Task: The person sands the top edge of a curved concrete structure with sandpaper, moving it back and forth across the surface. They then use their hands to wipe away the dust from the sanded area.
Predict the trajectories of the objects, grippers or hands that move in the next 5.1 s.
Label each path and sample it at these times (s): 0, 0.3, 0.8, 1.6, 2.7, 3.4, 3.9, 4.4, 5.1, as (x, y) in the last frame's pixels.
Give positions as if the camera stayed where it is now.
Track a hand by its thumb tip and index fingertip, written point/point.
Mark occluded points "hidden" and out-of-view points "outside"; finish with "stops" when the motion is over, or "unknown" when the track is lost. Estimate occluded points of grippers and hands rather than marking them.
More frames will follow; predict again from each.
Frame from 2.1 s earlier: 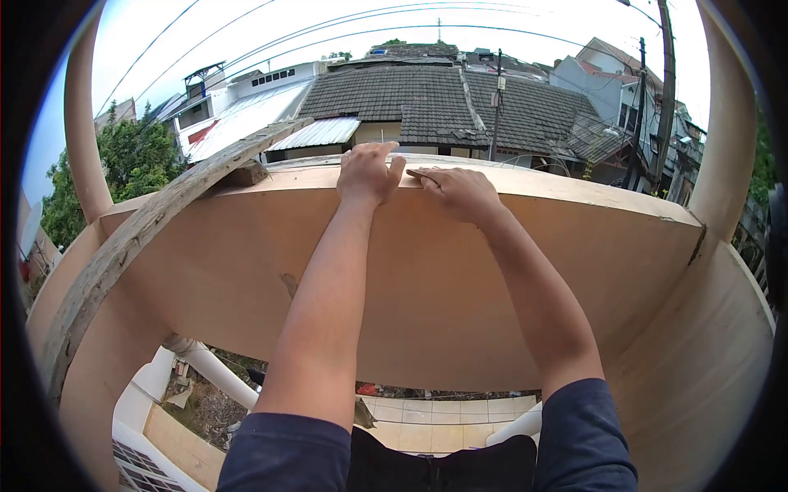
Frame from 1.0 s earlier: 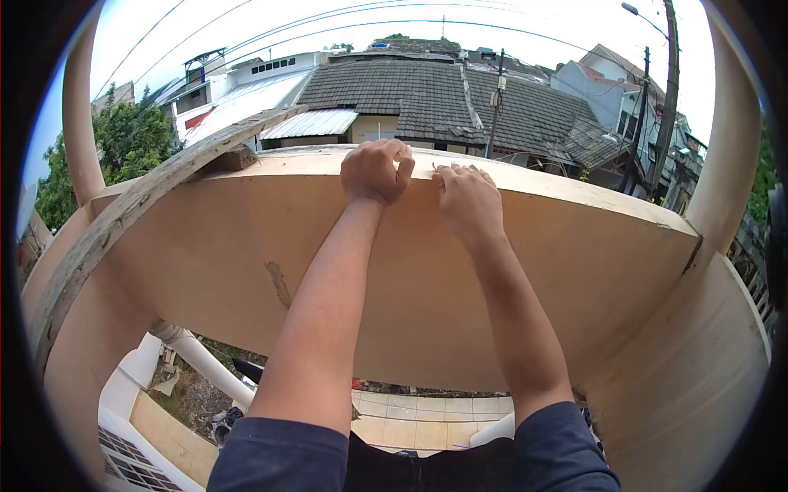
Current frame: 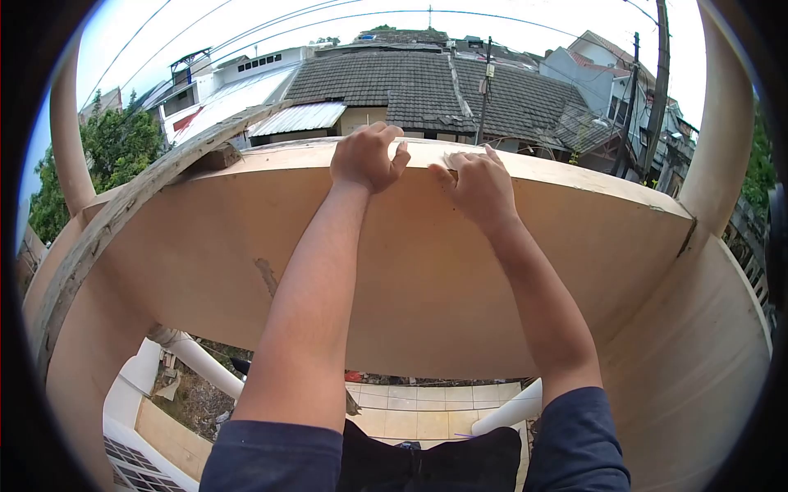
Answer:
small piece of sandpaper: (453, 161) hidden hidden (476, 162) (513, 161) (523, 164) stops
left hand: (400, 144)/(396, 138) (398, 145)/(397, 140) (397, 143)/(395, 141) (393, 143)/(389, 145) (398, 145)/(390, 150) (391, 161)/(390, 147) (390, 168)/(391, 145) stops
right hand: (431, 166)/(455, 161) (411, 188)/(444, 151) (402, 195)/(438, 152) (443, 181)/(476, 165) (458, 174)/(500, 173) (459, 177)/(500, 155) (463, 181)/(499, 151) (461, 182)/(498, 155) (461, 175)/(499, 153)

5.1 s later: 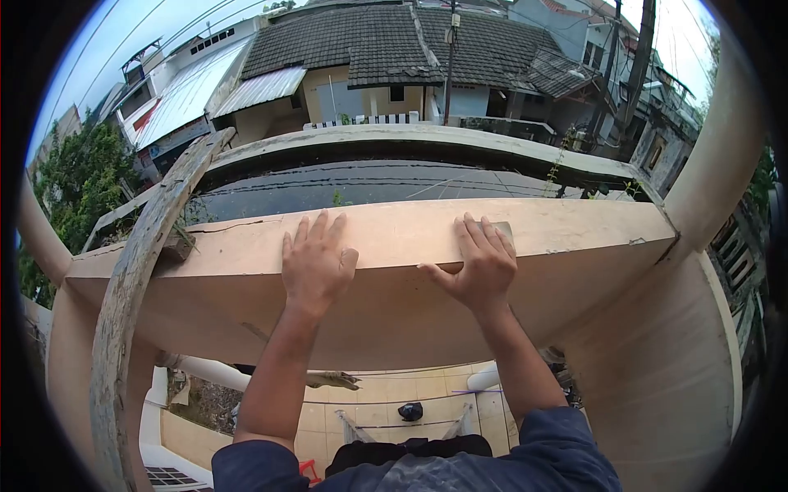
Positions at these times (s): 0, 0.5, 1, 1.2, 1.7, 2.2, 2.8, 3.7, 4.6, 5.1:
small piece of sandpaper: (491, 239) (443, 241) (447, 219) (436, 239) (432, 243) (458, 230) (463, 218) (462, 223) (469, 228) (469, 228)
left hand: (344, 253)/(338, 218) (346, 240)/(336, 210) (339, 243)/(337, 220) (340, 253)/(345, 238) (367, 266)/(351, 234) (371, 244)/(363, 222) (363, 221)/(329, 207) (356, 215)/(329, 216) stops
right hand: (419, 263)/(464, 222) (385, 273)/(416, 224) (401, 246)/(412, 215) (404, 255)/(432, 218) (401, 287)/(414, 228) (431, 261)/(444, 218) (442, 233)/(450, 203) (443, 240)/(455, 206) (452, 240)/(455, 212) (453, 237)/(455, 213)

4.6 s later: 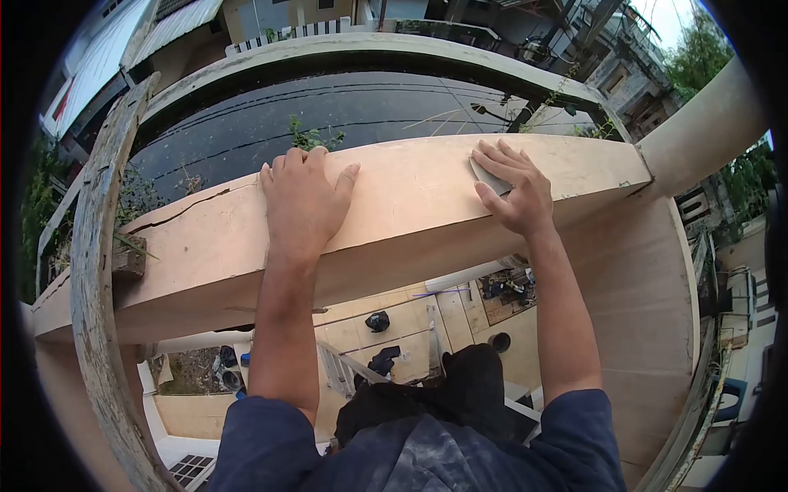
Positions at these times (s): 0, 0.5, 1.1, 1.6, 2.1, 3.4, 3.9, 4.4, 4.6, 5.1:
small piece of sandpaper: (495, 173) (495, 173) (506, 203) (500, 164) (496, 154) (502, 163) (463, 188) (505, 166) (474, 164) (484, 171)
left hand: (349, 170)/(319, 155) (351, 166)/(318, 157) (416, 143)/(400, 157) (413, 148)/(406, 165) (406, 148)/(398, 161) (416, 249)/(402, 143) stops
right hand: (477, 186)/(477, 152) (479, 183)/(476, 153) (503, 222)/(489, 183) (500, 187)/(472, 160) (491, 177)/(469, 144) (463, 180)/(501, 143) (433, 220)/(435, 162) (463, 183)/(488, 142) (428, 194)/(448, 143) (451, 205)/(469, 147)

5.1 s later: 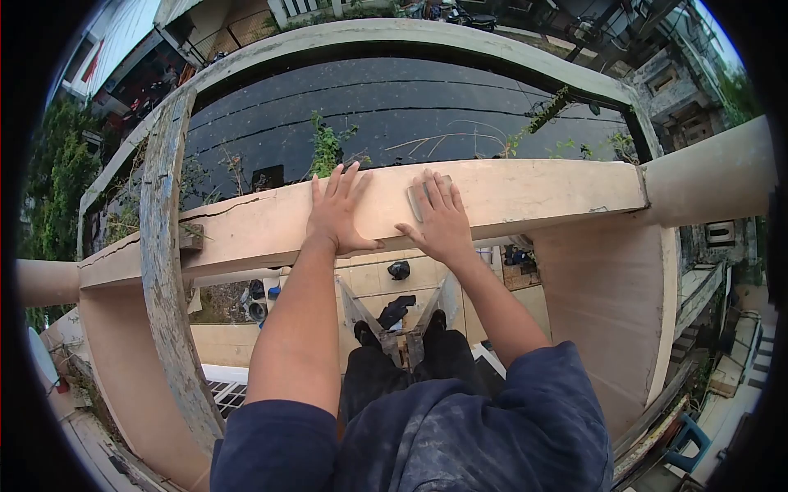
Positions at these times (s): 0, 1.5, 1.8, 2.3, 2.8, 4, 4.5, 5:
small piece of sandpaper: (431, 197) (418, 195) (424, 191) (424, 211) (450, 196) (417, 205) (469, 183) (420, 194)
right hand: (399, 222)/(424, 176) (377, 227)/(406, 181) (380, 227)/(411, 178) (389, 261)/(404, 211) (401, 232)/(433, 191) (388, 237)/(407, 198) (429, 196)/(457, 169) (379, 239)/(403, 194)

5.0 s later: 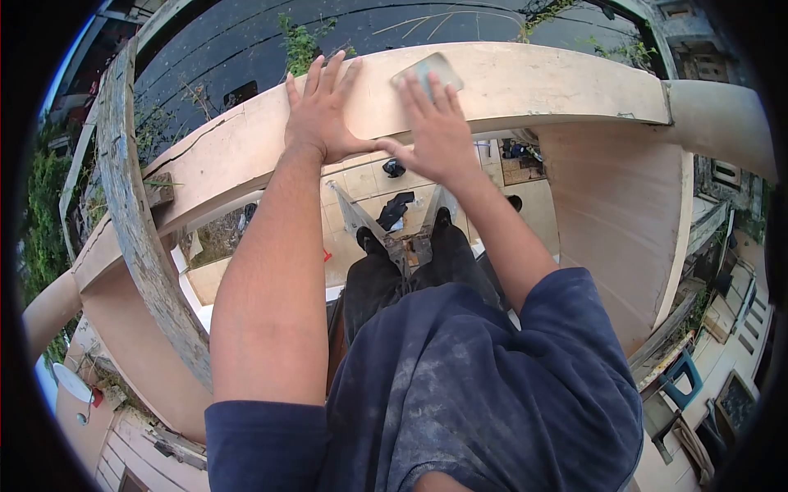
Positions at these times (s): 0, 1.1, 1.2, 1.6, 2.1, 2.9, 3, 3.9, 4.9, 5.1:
small piece of sandpaper: (426, 80) (396, 94) (396, 94) (401, 94) (356, 93) (265, 113) (320, 113) (338, 109) (280, 100) (297, 94)
left hand: (376, 143)/(361, 59) (382, 155)/(356, 58) (382, 150)/(355, 56) (403, 163)/(425, 87) (390, 131)/(383, 87) (317, 125)/(279, 94) (361, 145)/(327, 99) (356, 133)/(358, 102) (299, 113)/(294, 84) (316, 111)/(313, 83)
right hand: (379, 138)/(405, 81) (438, 59)/(470, 28) (442, 60)/(477, 30) (441, 63)/(483, 35) unknown

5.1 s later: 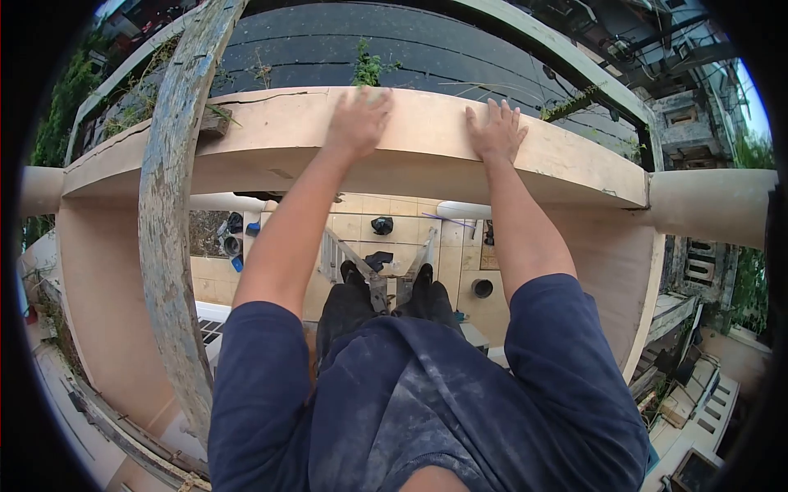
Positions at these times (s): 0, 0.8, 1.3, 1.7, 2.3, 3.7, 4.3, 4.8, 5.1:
small piece of sandpaper: (373, 101) (345, 133) (285, 123) (300, 126) (323, 130) (289, 126) (275, 120) (331, 137) (300, 126)
left hand: (386, 118)/(390, 98) (350, 157)/(360, 133) (297, 143)/(303, 121) unknown

